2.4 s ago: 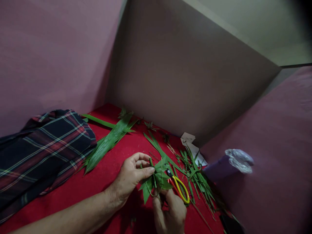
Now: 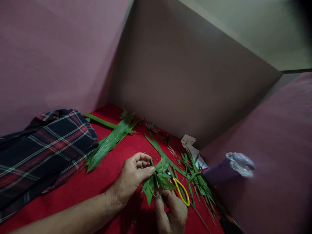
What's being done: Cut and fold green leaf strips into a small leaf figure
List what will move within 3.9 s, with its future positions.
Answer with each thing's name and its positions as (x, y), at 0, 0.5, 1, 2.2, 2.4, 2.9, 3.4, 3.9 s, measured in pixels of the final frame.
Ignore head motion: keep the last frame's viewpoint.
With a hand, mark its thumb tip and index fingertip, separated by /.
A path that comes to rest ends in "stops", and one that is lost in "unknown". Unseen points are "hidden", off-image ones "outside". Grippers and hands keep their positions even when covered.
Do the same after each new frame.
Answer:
folded green leaf figure: (156, 178) (156, 177) (157, 180) (155, 174) stops
left hand: (156, 168)/(151, 161) (155, 167)/(150, 161) (157, 170)/(152, 162) (156, 163)/(149, 157) stops
right hand: (159, 195)/(156, 200) (157, 194)/(154, 192) (158, 184)/(157, 182) (169, 180)/(157, 189) (161, 182)/(154, 184) (157, 183)/(157, 187) (157, 183)/(155, 185) (155, 183)/(153, 183)

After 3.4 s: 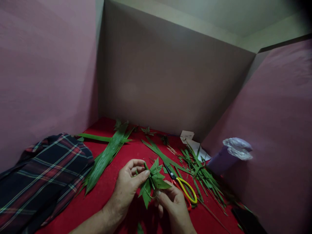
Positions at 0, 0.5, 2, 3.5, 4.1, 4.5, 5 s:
folded green leaf figure: (152, 180) (152, 180) (152, 181) (152, 181) (153, 182) (155, 184) (156, 187)
left hand: (150, 170)/(145, 165) (150, 170)/(145, 165) (150, 171)/(144, 166) (151, 172)/(145, 166) (151, 172)/(146, 165) (152, 174)/(147, 165) (154, 176)/(148, 167)

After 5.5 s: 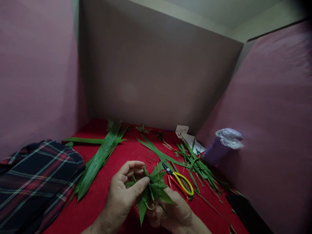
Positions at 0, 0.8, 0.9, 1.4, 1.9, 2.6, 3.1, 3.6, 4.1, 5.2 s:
folded green leaf figure: (151, 188) (151, 188) (152, 187) (157, 173) (158, 176) (157, 183) stops
left hand: (148, 177)/(142, 167) (149, 176)/(143, 167) (149, 176)/(143, 166) (142, 176)/(141, 172) (144, 184)/(153, 184) (144, 186)/(152, 186) (146, 184)/(152, 187) (147, 184)/(153, 187) (147, 185)/(154, 189) (145, 184)/(151, 189)
right hand: (155, 193)/(149, 198) (156, 189)/(150, 192) (156, 191)/(153, 190) (159, 182)/(158, 179) (158, 185)/(159, 178) (155, 192)/(158, 191) (154, 192)/(155, 188) (153, 192)/(151, 182) (153, 193)/(152, 187) (153, 192)/(152, 184)

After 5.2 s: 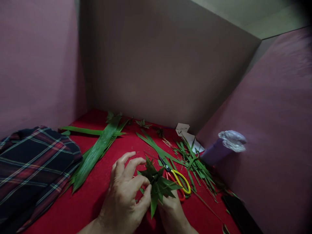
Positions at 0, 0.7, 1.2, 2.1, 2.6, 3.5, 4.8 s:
folded green leaf figure: (156, 182) (155, 181) (154, 180) (154, 180) (153, 178) stops
left hand: (144, 181)/(151, 187) (144, 179)/(148, 186) (144, 179)/(147, 187) (141, 178)/(145, 184) stops
right hand: (152, 190)/(151, 182) (151, 190)/(156, 183) (150, 192)/(152, 185) (148, 195)/(150, 185) stops

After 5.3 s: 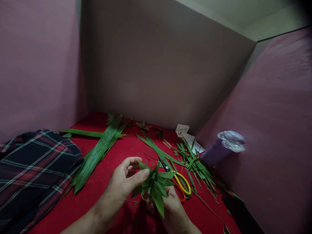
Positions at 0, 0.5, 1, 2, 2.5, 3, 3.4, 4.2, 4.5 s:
left hand: (147, 169)/(143, 163) (150, 175)/(152, 175) (151, 179)/(148, 174) stops
right hand: (151, 196)/(151, 193) (150, 193)/(148, 193) (150, 193)/(149, 191) (150, 190)/(149, 188) (151, 186)/(145, 185) (152, 185)/(145, 184) (152, 185)/(147, 186) (156, 183)/(147, 183) (154, 184)/(146, 183)

